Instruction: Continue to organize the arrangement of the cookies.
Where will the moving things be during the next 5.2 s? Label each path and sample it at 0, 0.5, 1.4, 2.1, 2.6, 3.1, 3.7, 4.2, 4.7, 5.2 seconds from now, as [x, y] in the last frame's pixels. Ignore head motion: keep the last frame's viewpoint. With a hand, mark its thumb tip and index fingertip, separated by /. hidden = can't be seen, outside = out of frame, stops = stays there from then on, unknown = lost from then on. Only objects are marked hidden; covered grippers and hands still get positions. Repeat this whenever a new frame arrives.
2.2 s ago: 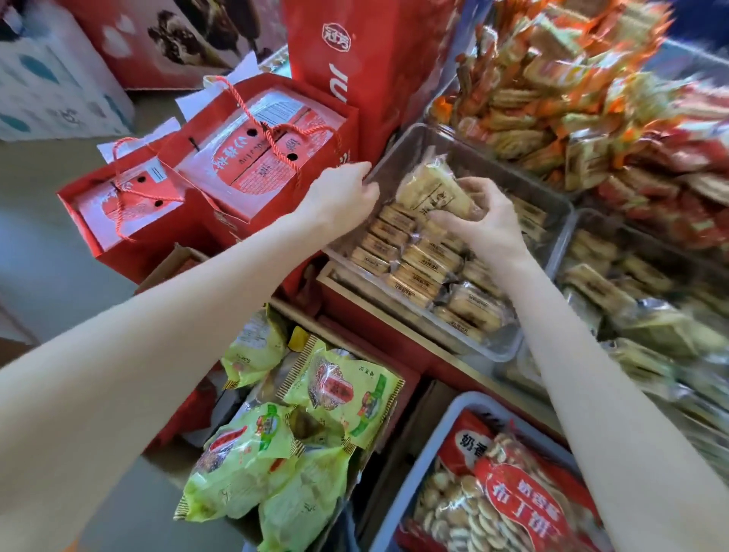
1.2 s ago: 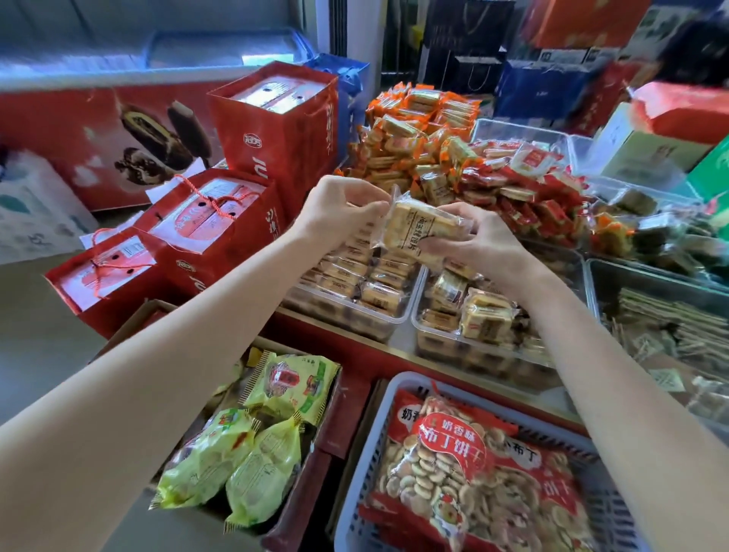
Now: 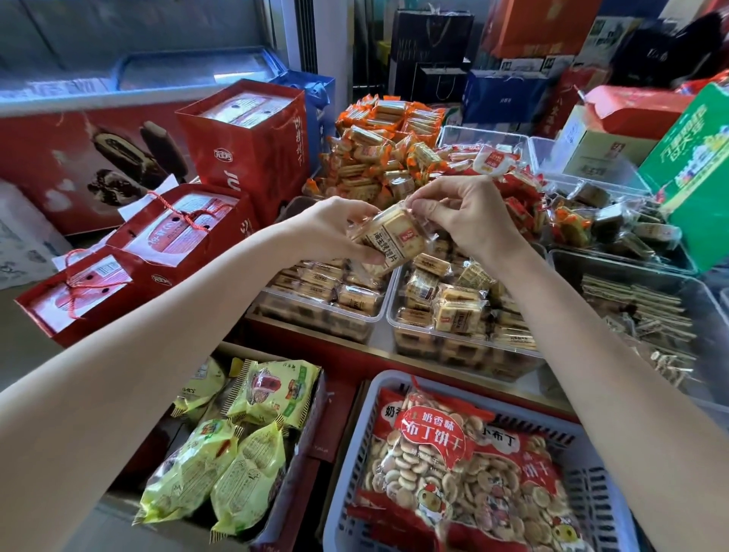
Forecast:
stack of clear-wrapped cookie packs: [393, 236] [384, 216] [386, 213] [382, 226] [405, 230] [432, 221] [443, 230] [448, 262] [464, 277] [464, 277]
left hand: [382, 261]/[388, 217] [373, 248]/[379, 203] [375, 247]/[372, 183] [367, 256]/[372, 195] [379, 211]/[378, 198] [356, 196]/[363, 197] [399, 218]/[400, 220] [348, 261]/[349, 260] [262, 280]/[270, 276] [221, 303]/[232, 287]
right hand: [411, 205]/[406, 200] [419, 230]/[417, 222] [434, 199]/[434, 199] [422, 208]/[420, 203] [409, 259]/[419, 207] [438, 255]/[437, 211] [448, 249]/[455, 210] [469, 271]/[464, 228] [362, 258]/[363, 247] [275, 284]/[263, 283]

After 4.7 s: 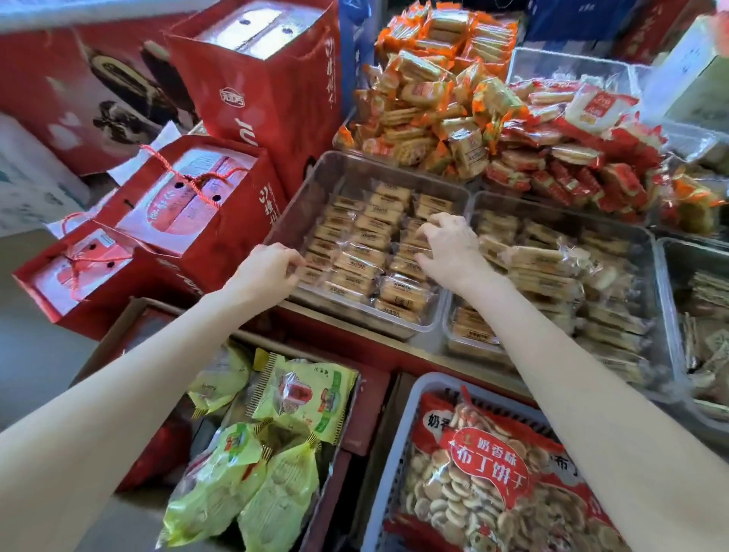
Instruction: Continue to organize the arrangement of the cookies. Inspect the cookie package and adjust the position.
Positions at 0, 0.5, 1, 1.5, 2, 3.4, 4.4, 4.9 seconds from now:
single clear-wrapped cookie pack: hidden hidden hidden [300, 264] [308, 227] [360, 204] [347, 203] [322, 194]
left hand: [292, 274]/[301, 266] [243, 296]/[255, 274] [254, 261]/[271, 256] [252, 259]/[272, 257] [284, 228]/[283, 196] [311, 193]/[304, 206] [297, 208]/[296, 212] [277, 210]/[277, 211]
right hand: [419, 249]/[420, 232] [306, 268]/[291, 263] [312, 267]/[296, 255] [297, 265]/[293, 269] [309, 197]/[313, 199] [421, 207]/[418, 213] [387, 206]/[387, 212] [363, 226]/[364, 223]

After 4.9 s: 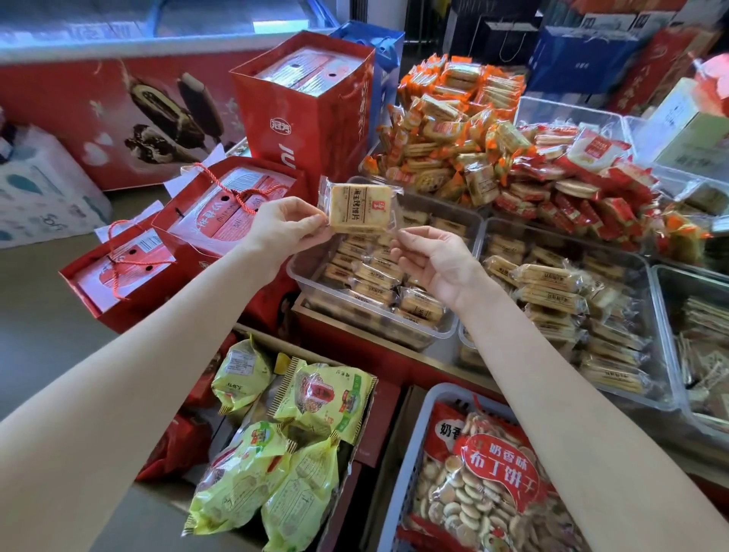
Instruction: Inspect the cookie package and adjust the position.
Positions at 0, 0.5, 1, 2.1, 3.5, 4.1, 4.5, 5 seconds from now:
single clear-wrapped cookie pack: [361, 208] [367, 251] [387, 244] [428, 260] stops
single clear-wrapped cookie pack: hidden hidden hidden [328, 284] [371, 215] [364, 213] [366, 214] [376, 219]
left hand: [321, 220]/[323, 220] [332, 241]/[336, 242] [345, 246]/[351, 242] [274, 266]/[302, 252] [334, 225]/[335, 223] [329, 234]/[325, 231] [329, 231]/[330, 231] [341, 239]/[344, 231]
right hand: [396, 236]/[397, 233] [395, 229]/[393, 235] [415, 247]/[412, 238] [327, 279]/[326, 277] [398, 216]/[393, 216] [398, 222]/[399, 223] [404, 225]/[400, 226] [405, 203]/[404, 198]

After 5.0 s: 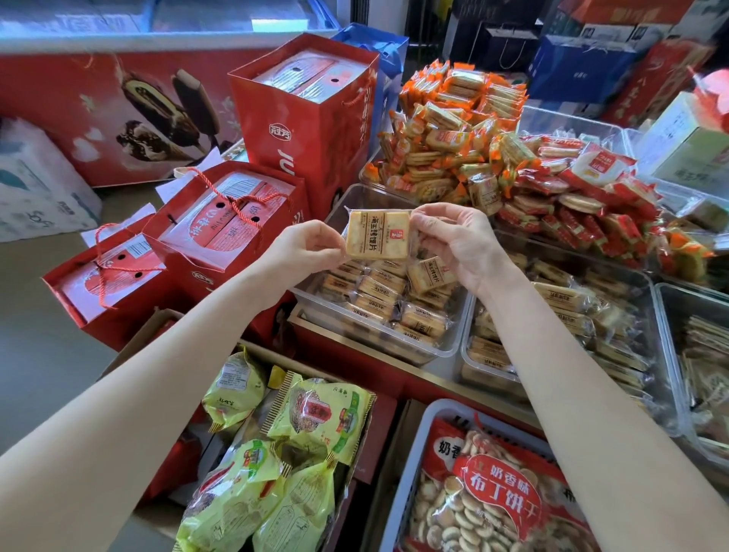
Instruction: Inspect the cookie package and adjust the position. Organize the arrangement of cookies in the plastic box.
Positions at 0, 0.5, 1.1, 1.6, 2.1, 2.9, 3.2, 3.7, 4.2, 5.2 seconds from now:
single clear-wrapped cookie pack: [432, 273] [432, 273] [432, 273] [432, 273] [441, 287] [328, 281] [333, 282] [334, 283] hidden hidden
single clear-wrapped cookie pack: [379, 234] [392, 252] [389, 260] [426, 262] [427, 291] [321, 292] [330, 298] stops
small bunch of clear-wrapped cookie packs: hidden hidden hidden hidden [343, 260] [343, 260] [343, 260] [343, 260] [334, 248] [421, 254]
left hand: [343, 255]/[346, 246] [357, 229]/[358, 228] [359, 239]/[350, 241] [373, 251]/[373, 255] [301, 282]/[306, 260] [271, 285]/[298, 261] [276, 283]/[299, 252] [275, 281]/[299, 255] [275, 285]/[298, 260] [386, 225]/[388, 227]
right hand: [412, 219]/[411, 215] [419, 233]/[413, 230] [426, 248]/[422, 249] [435, 265]/[430, 247] [436, 303]/[421, 260] [326, 300]/[325, 270] [324, 289]/[330, 276] [334, 286]/[337, 260] [322, 262]/[341, 229] [427, 256]/[423, 230]

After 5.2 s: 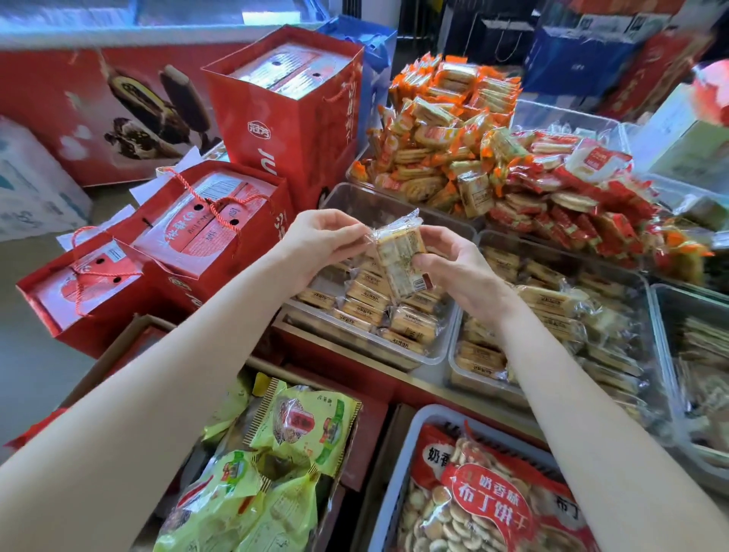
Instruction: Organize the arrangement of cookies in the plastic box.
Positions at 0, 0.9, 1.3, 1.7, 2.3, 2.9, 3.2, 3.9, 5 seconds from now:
small bunch of clear-wrapped cookie packs: [402, 259] [405, 223] [405, 229] [405, 237] [399, 253] [403, 255] [412, 260] [374, 252] [371, 236]
left hand: [365, 228]/[367, 231] [373, 251]/[377, 246] [373, 261]/[372, 252] [391, 224]/[370, 217] [374, 225]/[378, 222] [363, 239]/[365, 239] [390, 277]/[394, 213] [366, 270]/[370, 240] [363, 247]/[364, 227]
right hand: [408, 261]/[406, 233] [407, 216]/[425, 219] [408, 222]/[423, 222] [389, 257]/[417, 197] [382, 282]/[399, 218] [410, 277]/[418, 219] [413, 280]/[418, 216] [421, 236]/[414, 239] [409, 254]/[401, 247]

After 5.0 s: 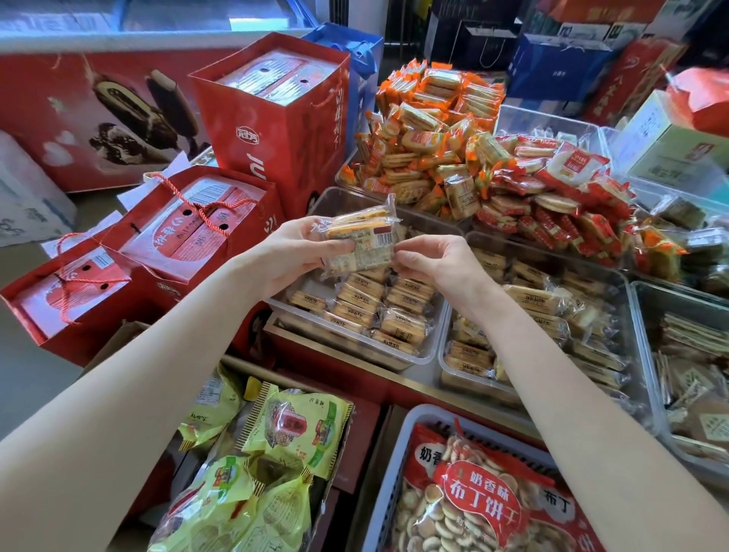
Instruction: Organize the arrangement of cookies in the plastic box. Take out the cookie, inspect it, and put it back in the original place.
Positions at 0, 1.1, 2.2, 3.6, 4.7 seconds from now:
small bunch of clear-wrapped cookie packs: [360, 239] [361, 246] [301, 256] [299, 276] [304, 277]
left hand: [352, 250]/[353, 230] [364, 263]/[350, 228] [265, 268]/[278, 246] [265, 277]/[276, 244] [290, 297]/[276, 251]
right hand: [397, 256]/[390, 249] [394, 235]/[391, 232] [300, 284]/[322, 258] [322, 287]/[317, 261] [329, 271]/[331, 249]

